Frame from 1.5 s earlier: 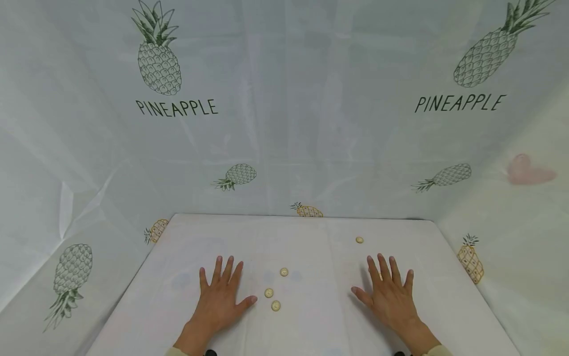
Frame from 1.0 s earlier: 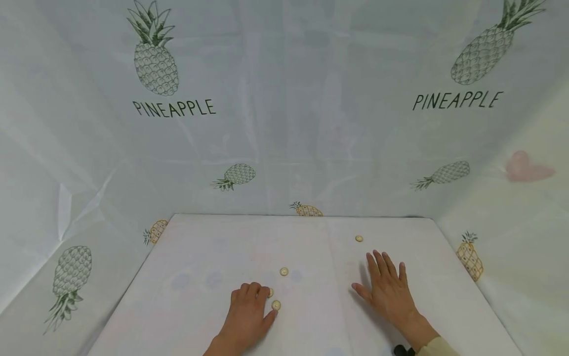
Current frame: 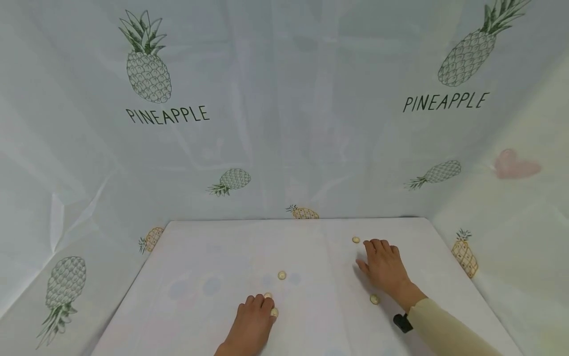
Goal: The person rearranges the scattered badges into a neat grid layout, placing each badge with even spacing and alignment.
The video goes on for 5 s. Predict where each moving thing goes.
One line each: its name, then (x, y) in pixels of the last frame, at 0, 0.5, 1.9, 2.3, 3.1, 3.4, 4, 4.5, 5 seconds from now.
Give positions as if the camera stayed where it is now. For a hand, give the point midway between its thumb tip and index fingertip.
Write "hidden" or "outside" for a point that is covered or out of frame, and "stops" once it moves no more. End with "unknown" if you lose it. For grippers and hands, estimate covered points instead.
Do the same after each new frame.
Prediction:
small round gold badge: (356, 239) (356, 239) (351, 246) (350, 247) (348, 247) (347, 247) (335, 247) (321, 246) (322, 246)
right hand: (367, 257) (365, 241) (356, 251) (355, 252) (353, 251) (354, 252) (343, 249) (327, 249) (328, 249)

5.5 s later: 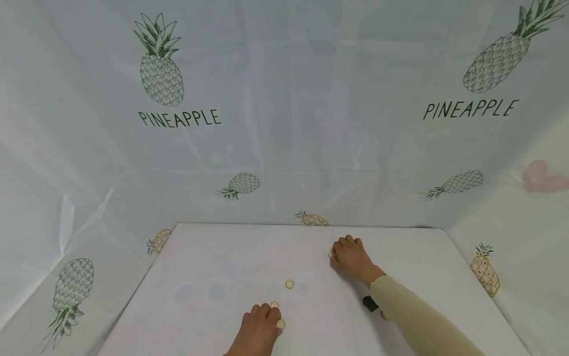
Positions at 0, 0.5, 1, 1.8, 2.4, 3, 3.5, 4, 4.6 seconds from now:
small round gold badge: (382, 282) (382, 282) (382, 282) (382, 282) (382, 282) (376, 278) (376, 279) (375, 279) (368, 275)
right hand: (338, 258) (339, 258) (348, 261) (383, 265) (391, 284) (383, 284) (382, 284) (382, 285) (375, 280)

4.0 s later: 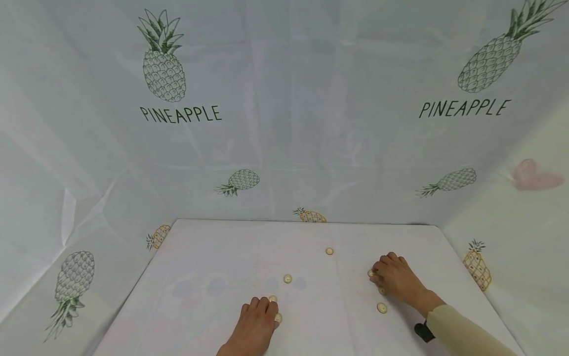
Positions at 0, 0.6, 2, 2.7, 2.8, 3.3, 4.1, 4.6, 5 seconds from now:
small round gold badge: (372, 274) (364, 270) (322, 252) (310, 250) stops
right hand: (378, 280) (371, 275) (328, 254) (317, 253) (317, 253) (317, 254) (333, 250) (369, 261) (393, 270)

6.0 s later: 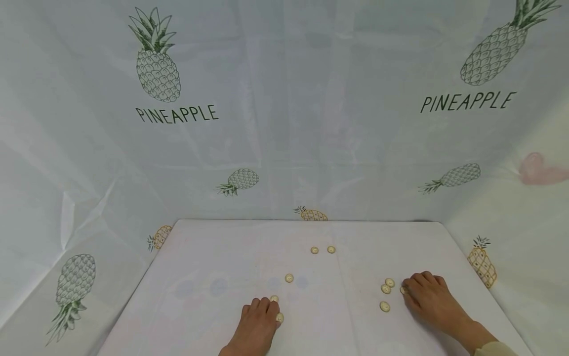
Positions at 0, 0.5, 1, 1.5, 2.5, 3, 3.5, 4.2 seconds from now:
small round gold badge: (403, 289) (403, 290) (401, 289) (403, 289) (402, 288) (403, 289) (403, 288) (377, 267)
right hand: (410, 296) (409, 297) (406, 296) (413, 296) (410, 296) (411, 297) (411, 293) (383, 272)

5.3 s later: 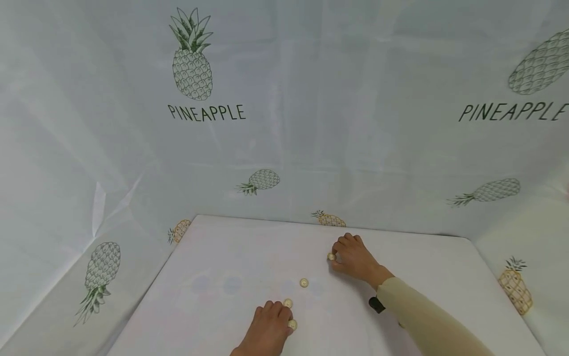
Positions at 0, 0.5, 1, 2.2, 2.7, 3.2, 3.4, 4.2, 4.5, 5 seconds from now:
small round gold badge: (332, 256) (313, 255) stops
right hand: (338, 262) (317, 260) (315, 259) (330, 259) (363, 268) (406, 281) (418, 288) (419, 303) stops

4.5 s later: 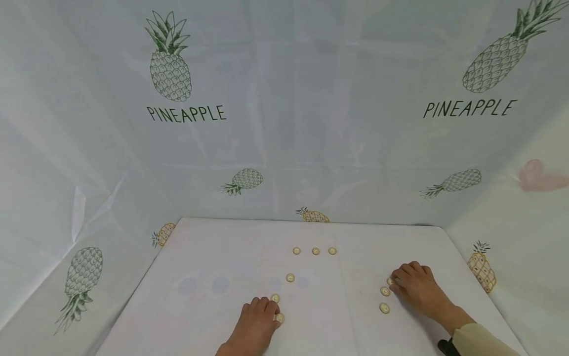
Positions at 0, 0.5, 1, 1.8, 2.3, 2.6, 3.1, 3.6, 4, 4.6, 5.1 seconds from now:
small round gold badge: (390, 282) (390, 279) (386, 275) (359, 267) (338, 266) stops
right hand: (397, 288) (396, 287) (395, 279) (366, 269) (343, 270) stops

